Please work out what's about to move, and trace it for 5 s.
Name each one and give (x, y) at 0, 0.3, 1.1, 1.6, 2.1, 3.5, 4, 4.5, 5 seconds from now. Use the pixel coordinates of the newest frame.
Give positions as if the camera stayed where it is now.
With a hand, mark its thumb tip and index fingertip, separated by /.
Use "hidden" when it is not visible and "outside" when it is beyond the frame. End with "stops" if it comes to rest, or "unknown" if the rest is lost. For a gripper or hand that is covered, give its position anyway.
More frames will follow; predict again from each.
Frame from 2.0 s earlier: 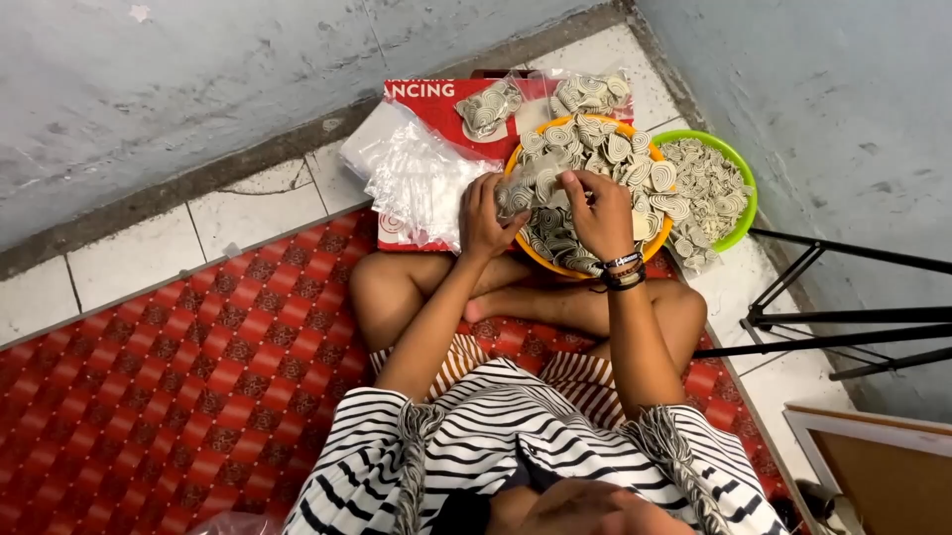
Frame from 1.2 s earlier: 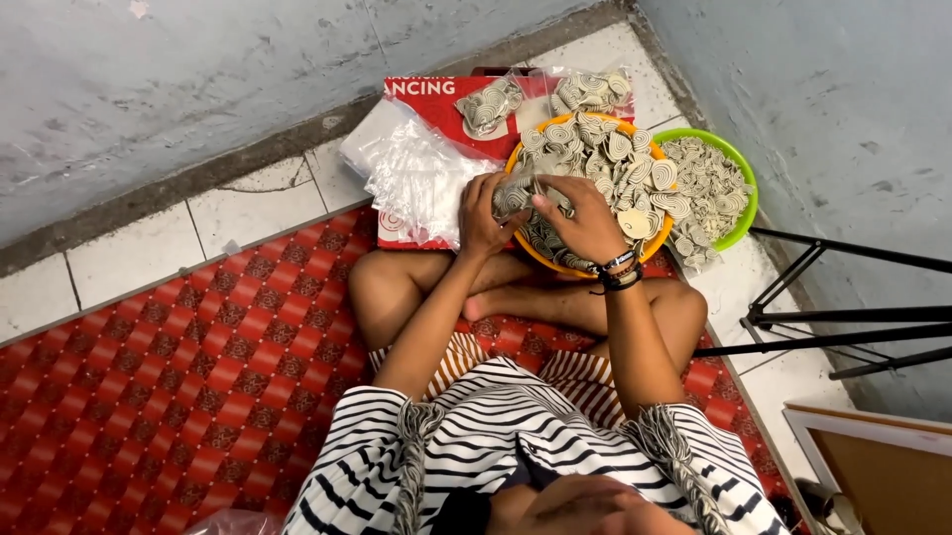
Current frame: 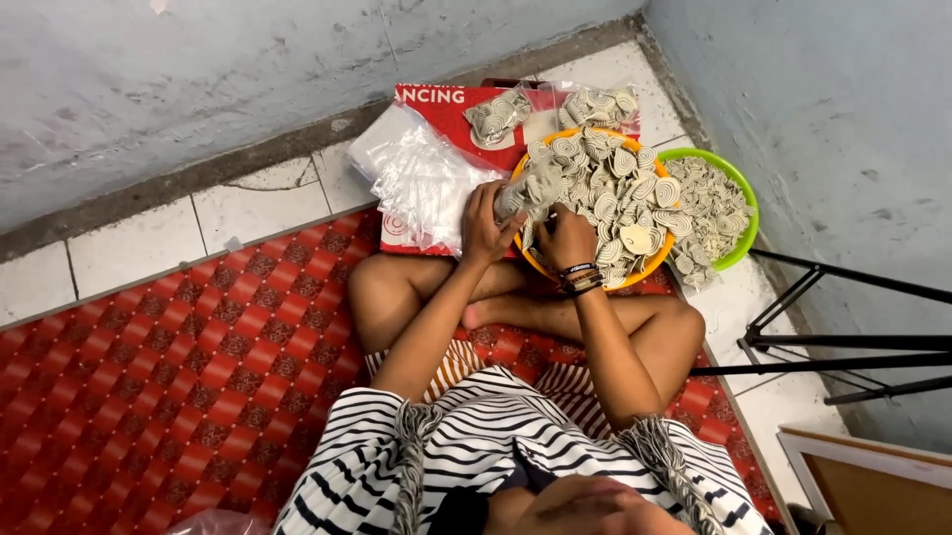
clear plastic bag of spiral crackers: (525, 193) (526, 194) (528, 195) (528, 194) (527, 194) (527, 197) (526, 196) (526, 204) (526, 215)
left hand: (528, 216)/(508, 183) (528, 216)/(508, 183) (532, 215)/(511, 183) (533, 215)/(512, 183) (531, 215)/(510, 183) (532, 218)/(510, 184) (532, 220)/(511, 185) (535, 228)/(515, 187) (540, 234)/(520, 187)
right hand: (539, 227)/(549, 218) (551, 221)/(561, 206) (543, 228)/(556, 199) (550, 226)/(551, 219) (535, 238)/(537, 221) (579, 174)/(580, 175) (562, 185)/(560, 180) (552, 196)/(563, 189) (554, 204)/(559, 197)

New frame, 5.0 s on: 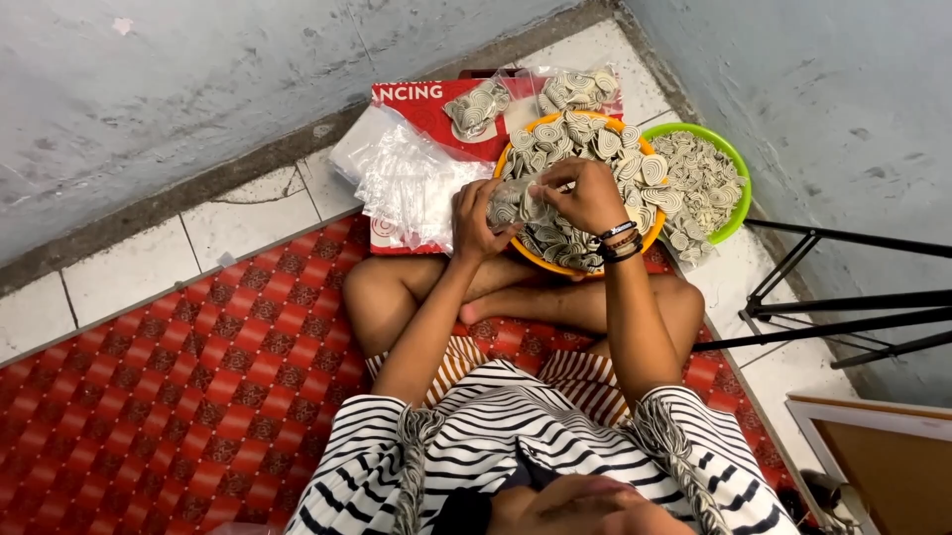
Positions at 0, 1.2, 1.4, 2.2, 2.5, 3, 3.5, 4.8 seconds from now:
left hand: (527, 224)/(503, 178) (526, 225)/(504, 176) (526, 221)/(506, 173) (532, 221)/(514, 174) (529, 221)/(508, 172) (527, 217)/(499, 172) (523, 219)/(497, 185) (499, 187)/(483, 172)
right hand: (538, 192)/(542, 185) (538, 196)/(538, 195) (535, 197)/(538, 191) (529, 207)/(549, 198) (546, 191)/(559, 193) (586, 173)/(591, 173) (520, 209)/(523, 198) (526, 191)/(530, 179)

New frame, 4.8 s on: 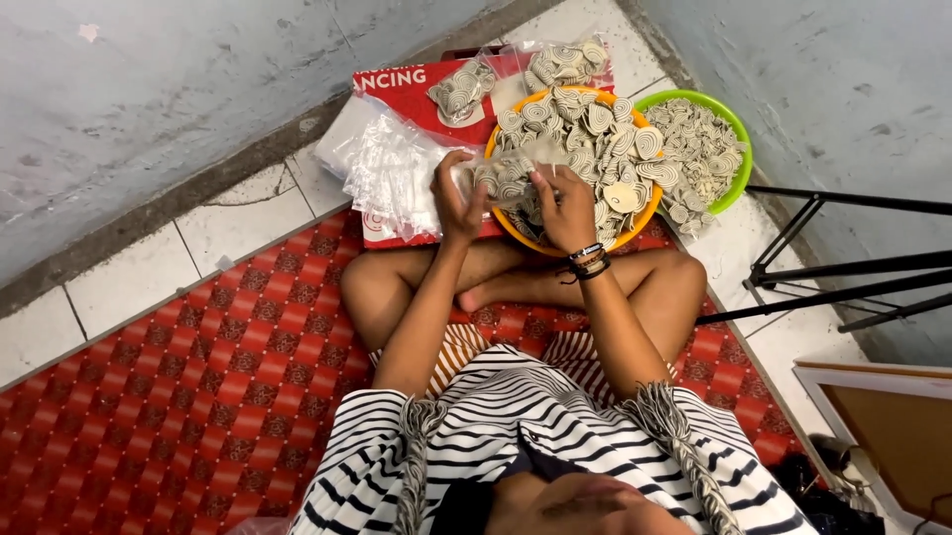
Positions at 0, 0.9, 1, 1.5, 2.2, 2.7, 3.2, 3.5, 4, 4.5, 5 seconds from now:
clear plastic bag of spiral crackers: (507, 174) (522, 221) (523, 222) (517, 228) (516, 243) (531, 254) (540, 244) (550, 241) (526, 258) (517, 244) (514, 235)
left hand: (492, 173)/(474, 158) (545, 190)/(546, 174) (546, 192)/(547, 178) (547, 189)/(539, 179) (554, 202)/(545, 182) (541, 231)/(545, 202) (546, 213)/(536, 189) (538, 206)/(530, 199) (530, 206)/(524, 205) (523, 204)/(517, 198) (522, 205)/(519, 201)
right hand: (520, 178)/(523, 164) (549, 190)/(550, 188) (551, 192)/(553, 187) (561, 203)/(563, 193) (560, 200)/(583, 191) (554, 218)/(563, 210) (554, 204)/(556, 203) (567, 188)/(567, 196) (540, 221)/(537, 213) (545, 206)/(548, 207) (539, 213)/(541, 213)

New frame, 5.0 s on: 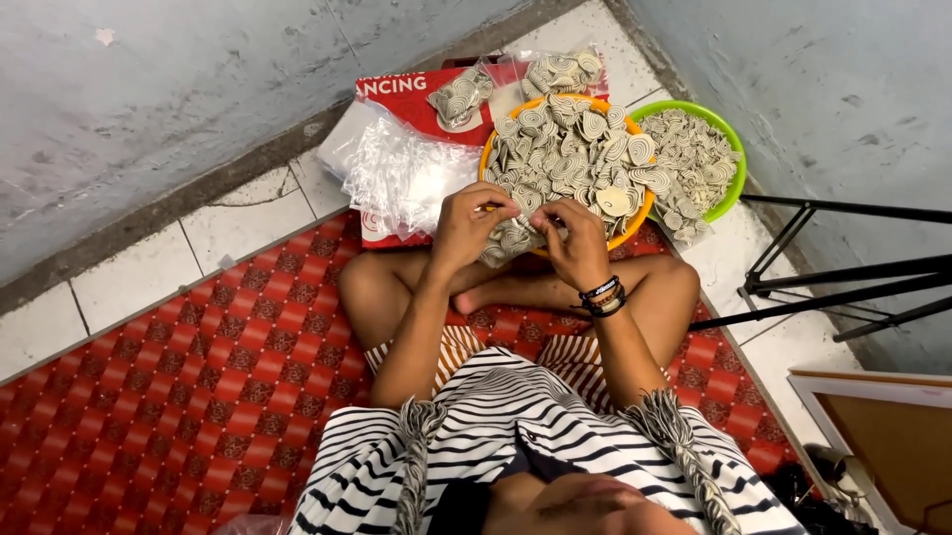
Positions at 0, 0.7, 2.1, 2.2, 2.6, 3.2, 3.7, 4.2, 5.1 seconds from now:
clear plastic bag of spiral crackers: (510, 241) (523, 225) (530, 225) (529, 226) (531, 228) (533, 240) (534, 258) (540, 254) (539, 245)
left hand: (518, 211)/(515, 207) (527, 203)/(525, 214) (520, 204)/(513, 203) (520, 201)/(515, 205) (522, 206)/(517, 207) (532, 219)/(527, 216) (534, 224)/(528, 223) (535, 223)/(535, 220) (538, 223)/(536, 220)
right hand: (535, 219)/(537, 219) (532, 210)/(536, 211) (550, 199)/(552, 203) (550, 199)/(552, 202) (557, 198)/(556, 201) (544, 208)/(541, 208) (544, 213)/(538, 214) (519, 253)/(529, 218) (520, 262)/(532, 225)

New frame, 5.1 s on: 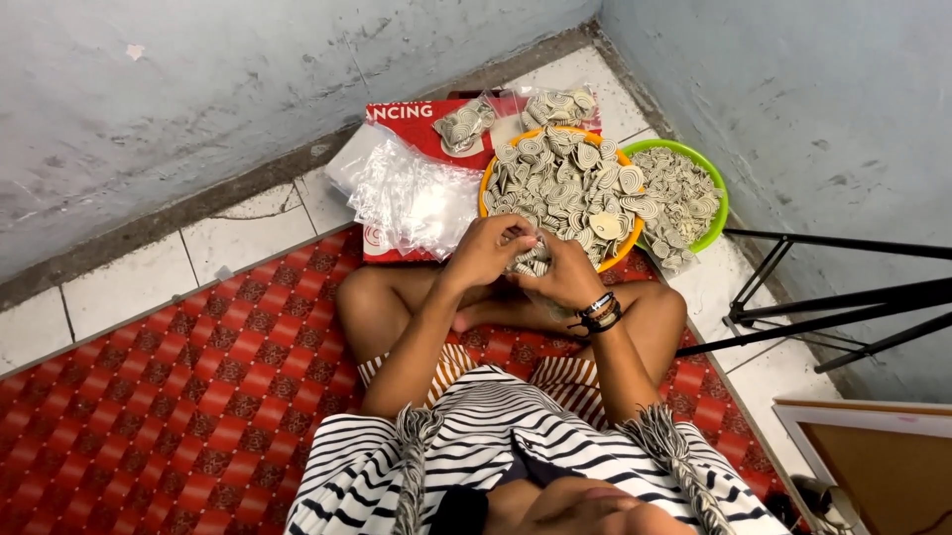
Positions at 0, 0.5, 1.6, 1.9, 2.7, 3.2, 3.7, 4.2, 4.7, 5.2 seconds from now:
clear plastic bag of spiral crackers: (535, 263) (549, 261) (534, 229) (518, 190) (435, 130) (439, 137) stops
empty clear zip bag: hidden hidden hidden hidden hidden hidden (438, 207) (503, 205) (519, 199) (515, 231)
left hand: (534, 242)/(533, 240) (527, 249)/(519, 222) (492, 227)/(491, 210) (523, 226)/(515, 209) (435, 140)/(406, 100) (446, 177)/(431, 152) (427, 191)/(427, 174) (458, 199)/(460, 185) (540, 254)/(470, 187) (554, 258)/(500, 185)
right hand: (516, 279)/(529, 245) (527, 269)/(543, 242) (545, 259)/(566, 216) (532, 229)/(548, 186) (579, 254)/(596, 226) (582, 251)/(591, 230) (570, 254)/(577, 232) (492, 275)/(500, 242) (532, 250)/(524, 236) (526, 269)/(525, 251)

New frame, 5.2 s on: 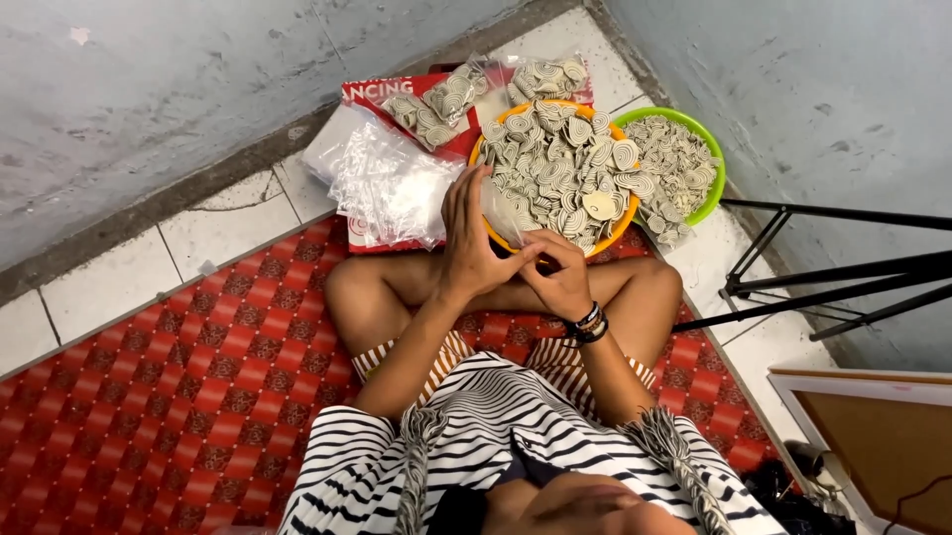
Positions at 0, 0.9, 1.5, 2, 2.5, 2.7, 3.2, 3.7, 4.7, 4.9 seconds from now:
empty clear zip bag: (506, 217) (534, 248) (541, 251) (539, 234) (529, 227) (516, 212) (498, 194) stops
left hand: (548, 244)/(488, 168) (536, 262)/(549, 207) (536, 262)/(557, 226) (532, 260)/(532, 198) (541, 257)/(541, 207) (525, 238)/(516, 186) (503, 224)/(472, 171) (511, 228)/(471, 172) (506, 219)/(469, 165) (505, 218)/(470, 164)
right hand: (519, 255)/(517, 237) (548, 240)/(553, 226) (535, 249)/(543, 248) (541, 242)/(551, 221) (531, 241)/(539, 216) (552, 225)/(557, 209) (536, 260)/(542, 224) (541, 227)/(544, 222) (544, 194)/(552, 180) (541, 176)/(544, 169)

